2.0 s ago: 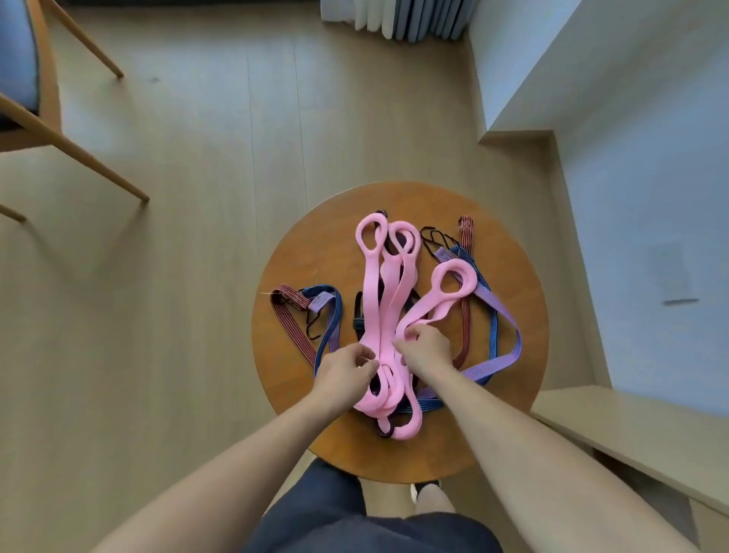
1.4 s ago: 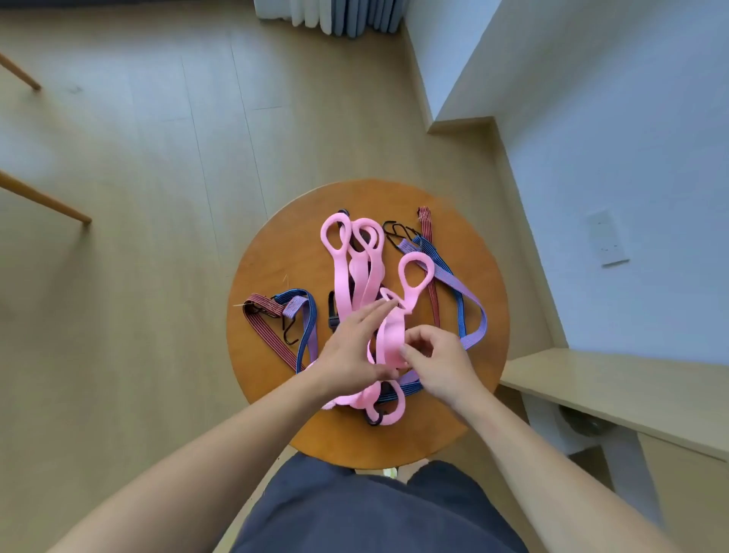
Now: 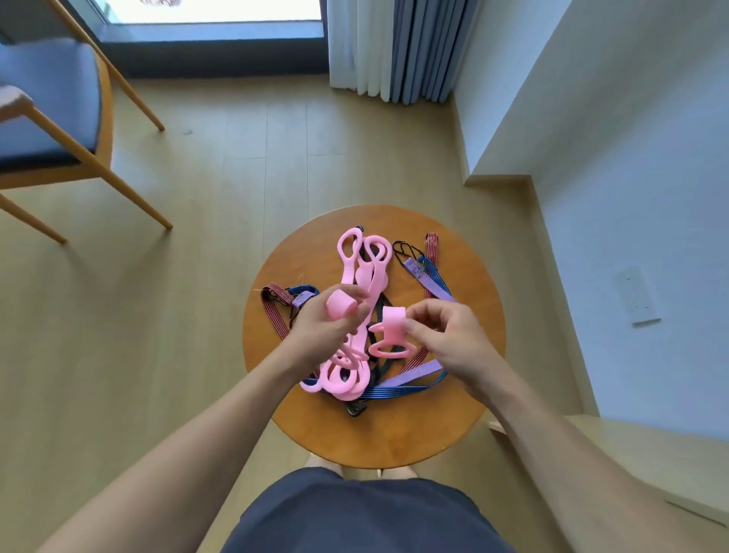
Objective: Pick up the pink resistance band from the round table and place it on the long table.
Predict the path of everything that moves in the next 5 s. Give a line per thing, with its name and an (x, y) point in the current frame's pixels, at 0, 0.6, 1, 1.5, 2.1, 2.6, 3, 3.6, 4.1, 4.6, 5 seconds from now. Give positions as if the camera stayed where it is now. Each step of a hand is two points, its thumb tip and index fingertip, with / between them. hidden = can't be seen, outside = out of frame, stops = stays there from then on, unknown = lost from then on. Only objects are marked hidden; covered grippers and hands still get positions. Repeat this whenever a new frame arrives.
pink resistance band: (341, 319) (389, 289) (556, 376) outside outside outside outside outside outside stops
pink resistance band: (393, 331) (439, 299) (597, 407) outside outside outside outside stops
left hand: (370, 302)/(368, 301) (438, 276)/(441, 272) (652, 373)/(675, 353) outside outside outside outside outside (603, 473)/(601, 422) (345, 415)/(340, 387) (294, 373)/(289, 353)
right hand: (404, 323)/(402, 325) (449, 320)/(474, 286) (610, 488)/(614, 481) outside outside outside outside outside (723, 524)/outside (448, 419)/(457, 378) (351, 368)/(358, 346)

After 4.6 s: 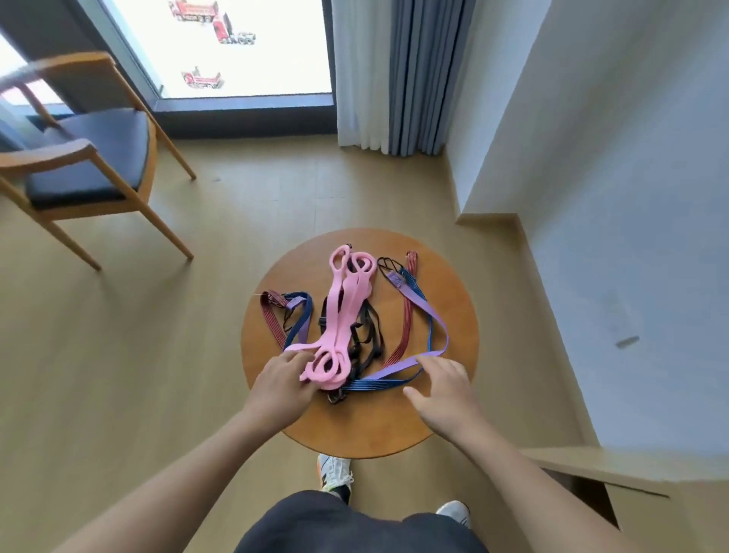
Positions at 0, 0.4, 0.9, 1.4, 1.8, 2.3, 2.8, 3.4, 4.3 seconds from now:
pink resistance band: (333, 308) (333, 308) (331, 312) (311, 308) (293, 308) (280, 308) (278, 305) (277, 314) (466, 305)
pink resistance band: (353, 306) (353, 306) (353, 306) (353, 306) (353, 306) (344, 318) (342, 319) (342, 316) (508, 330)
left hand: (318, 383)/(316, 362) (280, 355)/(278, 340) (295, 343)/(295, 337) (317, 328)/(322, 296) (296, 312)/(298, 300) (285, 294)/(279, 298) (289, 300)/(274, 289) (281, 294)/(279, 298) (532, 288)/(539, 271)
right hand: (406, 387)/(417, 356) (329, 350)/(338, 336) (333, 327)/(334, 319) (318, 319)/(314, 314) (355, 319)/(351, 317) (348, 322)/(354, 323) (338, 322)/(347, 325) (340, 321)/(340, 321) (520, 307)/(528, 288)

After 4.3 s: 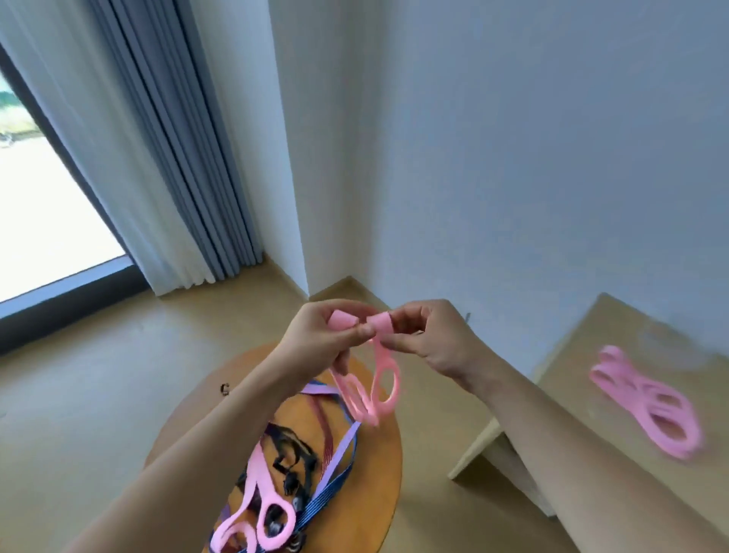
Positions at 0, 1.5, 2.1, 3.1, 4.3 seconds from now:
pink resistance band: (347, 365) (617, 373) outside outside hidden
pink resistance band: (384, 363) (645, 407) (645, 406) (645, 406) hidden
left hand: (377, 327)/(375, 314) (648, 356)/(631, 347) outside (714, 474)/(690, 435) outside
right hand: (379, 343)/(376, 328) (708, 431)/(715, 426) outside outside (329, 527)/(323, 475)

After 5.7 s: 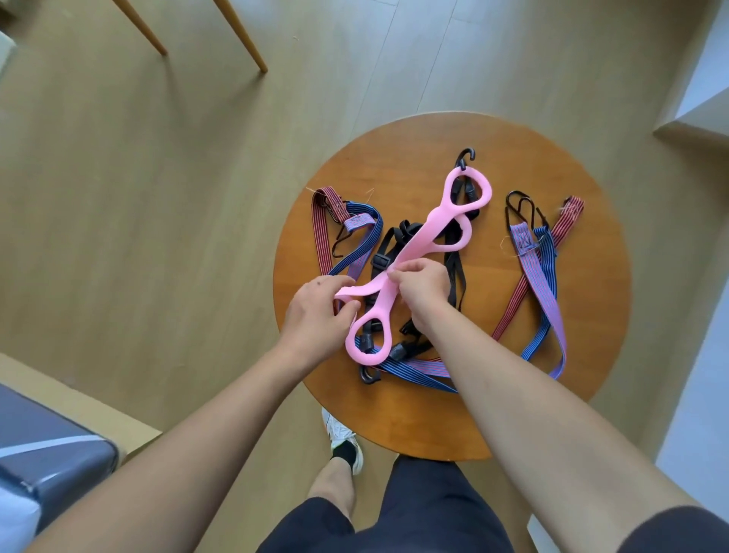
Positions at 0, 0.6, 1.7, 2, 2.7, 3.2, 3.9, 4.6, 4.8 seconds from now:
pink resistance band: (401, 266) (396, 274) (277, 274) (258, 273) (192, 437) outside hidden outside outside
pink resistance band: (375, 285) (375, 285) (384, 280) (378, 273) (377, 480) hidden hidden outside outside
left hand: (351, 299)/(351, 282) (380, 329)/(380, 247) (298, 255)/(288, 253) (282, 267)/(254, 251) (178, 466)/(195, 446) unknown
right hand: (392, 269)/(396, 271) (394, 282)/(389, 286) (384, 268)/(397, 272) (374, 268)/(378, 270) (366, 522)/(387, 455) unknown

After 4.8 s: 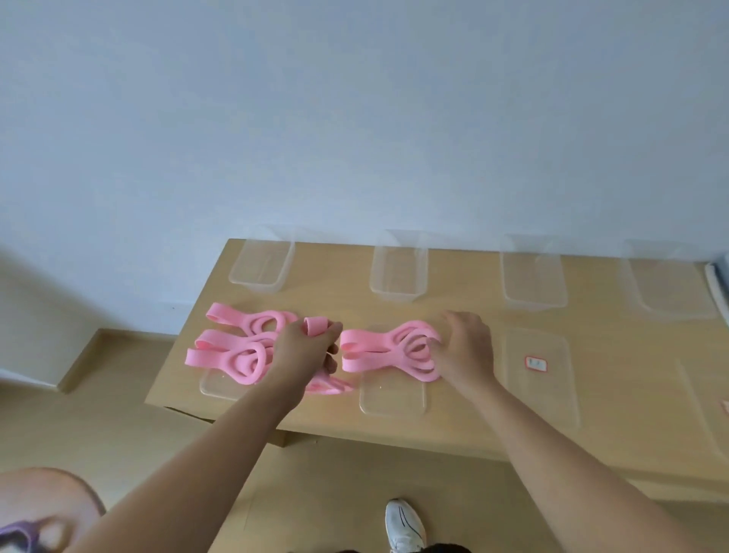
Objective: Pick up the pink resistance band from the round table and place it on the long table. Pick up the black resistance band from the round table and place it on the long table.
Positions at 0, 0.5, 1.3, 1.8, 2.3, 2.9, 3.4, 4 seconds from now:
pink resistance band: (321, 363) (357, 363) (382, 371) (382, 371) hidden hidden hidden hidden
left hand: (334, 331)/(333, 337) (332, 339)/(334, 325) (235, 420)/(217, 386) outside outside outside outside outside
right hand: (432, 343)/(439, 322) (382, 393)/(381, 376) (289, 390)/(292, 342) (81, 511)/(66, 452) outside outside outside outside

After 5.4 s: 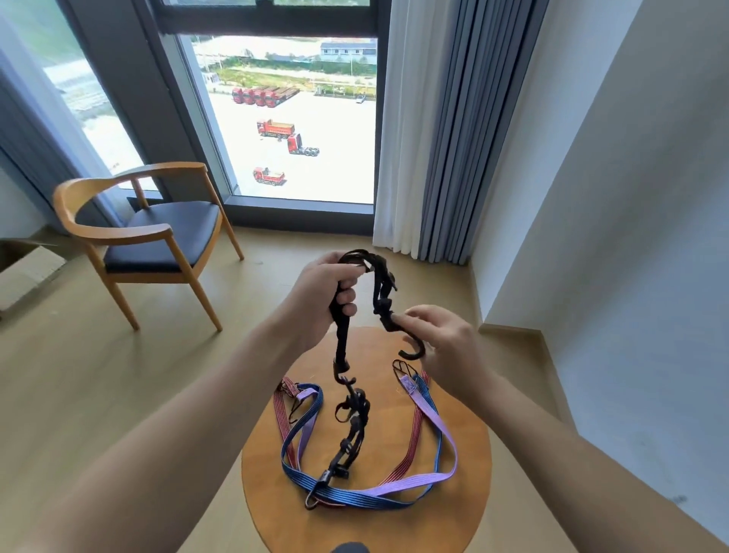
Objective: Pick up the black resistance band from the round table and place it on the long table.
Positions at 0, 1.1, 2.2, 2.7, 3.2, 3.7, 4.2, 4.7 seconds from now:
black hooked resistance band: (359, 268) (365, 310) (332, 306) (305, 358) (279, 463) (264, 486) (321, 367) outside
black hooked resistance band: (354, 428) (375, 431) (361, 410) (389, 435) (390, 474) (390, 461) (421, 386) outside
left hand: (361, 274)/(359, 268) (369, 317)/(368, 316) (341, 308)/(340, 302) (315, 361)/(310, 350) (285, 455)/(285, 452) (263, 463)/(269, 466) (322, 360)/(324, 366) outside
right hand: (414, 330)/(398, 313) (351, 353)/(352, 359) (371, 381)/(367, 370) (380, 379)/(385, 364) (360, 445)/(365, 440) (347, 449)/(350, 441) (402, 388)/(402, 376) outside

